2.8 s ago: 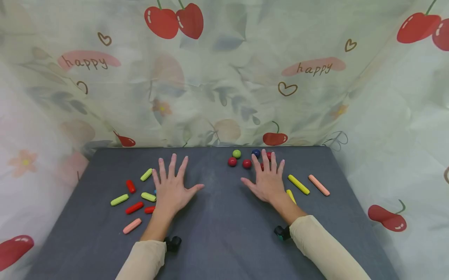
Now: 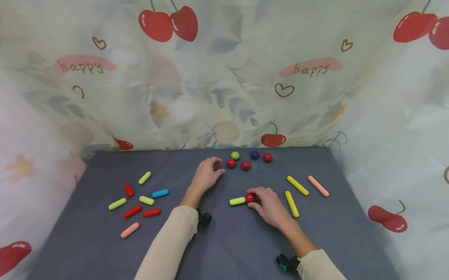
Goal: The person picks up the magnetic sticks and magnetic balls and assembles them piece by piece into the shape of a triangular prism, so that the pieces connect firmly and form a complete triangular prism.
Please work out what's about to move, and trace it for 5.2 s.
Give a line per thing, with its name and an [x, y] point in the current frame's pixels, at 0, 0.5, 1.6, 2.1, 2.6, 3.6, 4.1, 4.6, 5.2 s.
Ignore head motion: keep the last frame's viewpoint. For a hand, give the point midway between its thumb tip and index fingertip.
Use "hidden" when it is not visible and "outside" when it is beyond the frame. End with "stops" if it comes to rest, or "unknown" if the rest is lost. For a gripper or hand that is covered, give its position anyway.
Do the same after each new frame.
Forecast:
short lime-green magnetic stick: [238, 201] [238, 199] [229, 198] stops
red magnetic ball: [231, 164] [231, 163] [217, 197] stops
short blue magnetic stick: [161, 193] [161, 193] [161, 193] [162, 192] [163, 191] [221, 186] stops
red magnetic ball: [246, 166] [246, 166] [246, 166] [246, 166] [246, 166] [246, 166] [246, 166] [245, 165] [233, 174]
left hand: [224, 165] [232, 163] [219, 196] [188, 185] [169, 185] [221, 179] [219, 192] stops
right hand: [247, 196] [249, 197] [240, 195] [240, 196] [239, 196] [239, 196] [239, 196] [242, 163] [232, 173]

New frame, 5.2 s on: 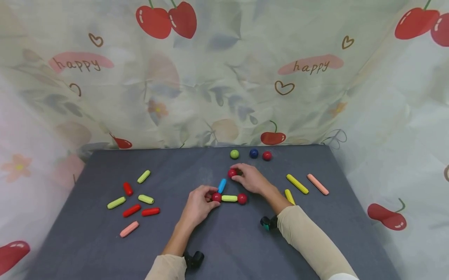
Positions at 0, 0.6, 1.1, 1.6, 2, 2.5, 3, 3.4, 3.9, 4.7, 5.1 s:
short lime-green magnetic stick: [229, 198] [224, 197] [222, 187] stops
red magnetic ball: [243, 199] [233, 208] [219, 199] stops
red magnetic ball: [217, 198] [217, 187] [225, 177] stops
short blue magnetic stick: [222, 185] [229, 184] [235, 184] stops
red magnetic ball: [233, 173] [241, 181] [245, 190] [243, 190] stops
short lime-green magnetic stick: [146, 199] [146, 199] [146, 199] [146, 199] [146, 199] [175, 185] [227, 189] [230, 192] stops
left hand: [220, 194] [217, 187] [221, 197] [182, 185] [147, 193] [179, 185] [229, 188] [231, 191] [216, 193] [184, 193] [161, 204]
right hand: [231, 171] [237, 180] [242, 189] stops

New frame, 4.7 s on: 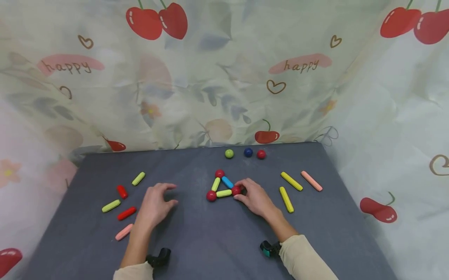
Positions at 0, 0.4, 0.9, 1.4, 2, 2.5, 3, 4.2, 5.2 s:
short lime-green magnetic stick: [215, 184] [215, 184] [215, 184] [215, 184] [215, 184] [215, 184] [215, 184] [227, 181] [225, 181]
red magnetic ball: [211, 196] [211, 196] [211, 196] [211, 196] [211, 196] [211, 196] [211, 196] [220, 173] [218, 173]
red magnetic ball: [220, 173] [220, 173] [220, 173] [220, 173] [220, 173] [220, 173] hidden [236, 189] [233, 189]
short blue magnetic stick: [227, 182] [227, 182] [227, 182] [227, 182] [227, 182] [227, 182] hidden [224, 192] [220, 192]
red magnetic ball: [236, 190] [237, 190] [236, 190] [236, 190] [238, 192] [238, 192] hidden [212, 195] [208, 195]
short lime-green magnetic stick: [224, 193] [224, 193] [224, 193] [224, 193] [224, 193] [224, 193] hidden [216, 183] [214, 182]
short red magnetic stick: [147, 212] [148, 212] [200, 186] [210, 191] [211, 191] [211, 191] hidden [220, 168] [218, 168]
lime-green magnetic ball: [229, 154] [229, 154] [229, 154] [229, 154] [229, 153] [224, 162] [211, 186] [220, 161] [218, 160]
short lime-green magnetic stick: [138, 178] [138, 178] [138, 178] [138, 178] [138, 178] [138, 178] [138, 178] [138, 178] [174, 170]
left hand: [179, 194] [157, 205] [203, 184] [213, 189] [214, 192] [215, 192] [214, 191] [203, 184] [177, 168]
right hand: [234, 190] [234, 190] [234, 190] [233, 188] [227, 155] [222, 162] [210, 185] [233, 188] [229, 188]

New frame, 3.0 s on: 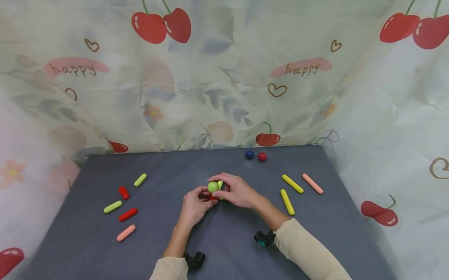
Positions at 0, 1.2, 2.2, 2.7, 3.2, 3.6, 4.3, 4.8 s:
short lime-green magnetic stick: [220, 184] [229, 183] stops
red magnetic ball: [214, 198] [222, 175] [219, 175] [219, 175] [219, 175] [219, 175] hidden hidden
lime-green magnetic ball: [213, 187] [221, 162] stops
short lime-green magnetic stick: [140, 180] [140, 180] [176, 171] [208, 189] [209, 191] [210, 192] [210, 192] [220, 194]
dark blue magnetic ball: [249, 155] [249, 155] [249, 155] [249, 155] [249, 155] [248, 158] [220, 182] [211, 187]
left hand: [215, 193] [205, 186] [179, 170] [209, 185] [211, 190] stops
right hand: [211, 186] [234, 189] [231, 190] [231, 189] [238, 166] [245, 157] [218, 180] [216, 184]

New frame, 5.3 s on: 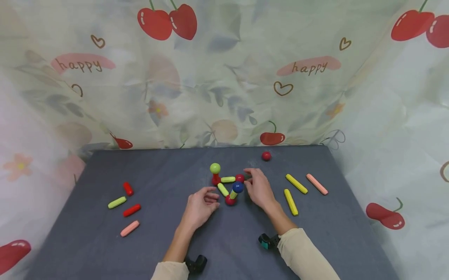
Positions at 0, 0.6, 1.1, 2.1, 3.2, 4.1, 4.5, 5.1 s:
short lime-green magnetic stick: [228, 180] [226, 178] [219, 177] stops
red magnetic ball: [240, 179] [237, 176] [225, 169] stops
short blue magnetic stick: hidden [234, 185] [230, 178] stops
red magnetic ball: [230, 201] [232, 198] [236, 188] [236, 189] hidden hidden hidden hidden
short lime-green magnetic stick: [234, 194] [236, 192] [238, 184] [238, 184] hidden hidden [237, 182] [237, 182]
dark blue magnetic ball: [238, 187] [241, 183] [240, 176] [240, 176] hidden [238, 177] stops
long yellow magnetic stick: [291, 202] [291, 202] [291, 202] [287, 201] [227, 178] stops
left hand: [217, 192] [216, 178] [215, 183] [215, 183] [215, 183] [215, 183] [215, 184] [144, 174]
right hand: [243, 176] [233, 194] [238, 186] [281, 193] [225, 176] [231, 176] [232, 185] [232, 185]

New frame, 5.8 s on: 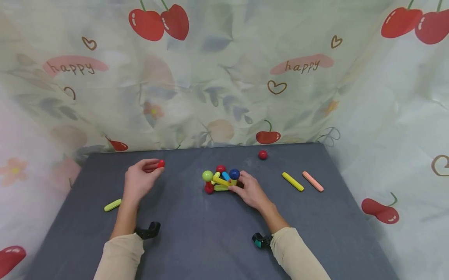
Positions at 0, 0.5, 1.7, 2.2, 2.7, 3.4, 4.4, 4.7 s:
short lime-green magnetic stick: [216, 176] hidden hidden [231, 180] stops
red magnetic ball: [209, 189] [209, 189] [209, 187] [221, 181] [232, 174] [237, 175] [234, 173] [234, 173]
red magnetic ball: [220, 169] hidden [224, 169] [240, 182] [234, 197] [224, 195] stops
short blue magnetic stick: [226, 177] [226, 177] [229, 181] [235, 189] [223, 191] [217, 184] stops
red magnetic ball: hidden hidden [233, 190] [227, 200] [213, 186] [211, 177] stops
short lime-green magnetic stick: [221, 187] [221, 187] [220, 187] [222, 184] [223, 180] [224, 175] stops
short red magnetic stick: [208, 184] hidden [209, 182] [221, 176] [233, 169] [237, 170] [235, 169] [234, 168]
lime-green magnetic ball: [208, 176] hidden [207, 173] [217, 166] [234, 161] stops
short lime-green magnetic stick: [234, 182] [234, 183] [233, 185] [227, 196] [213, 182] [211, 171] stops
dark blue magnetic ball: [234, 174] [234, 174] [234, 177] [228, 188] [212, 175] [210, 163] stops
long yellow magnetic stick: [222, 181] [222, 181] [222, 183] [220, 188] [222, 176] [222, 169] stops
short red magnetic stick: [157, 164] [219, 168] [221, 175] [221, 176] [223, 168] [223, 162] stops
short lime-green magnetic stick: [113, 205] [113, 205] [113, 205] [113, 205] [113, 205] [113, 205] [188, 179] [222, 184]
left hand: [164, 163] [221, 166] [213, 187] [221, 185] [214, 182] [150, 184] [191, 177] [224, 182]
right hand: [229, 184] [229, 185] [229, 188] [237, 180] [236, 187] [235, 172] [232, 170] [232, 170]

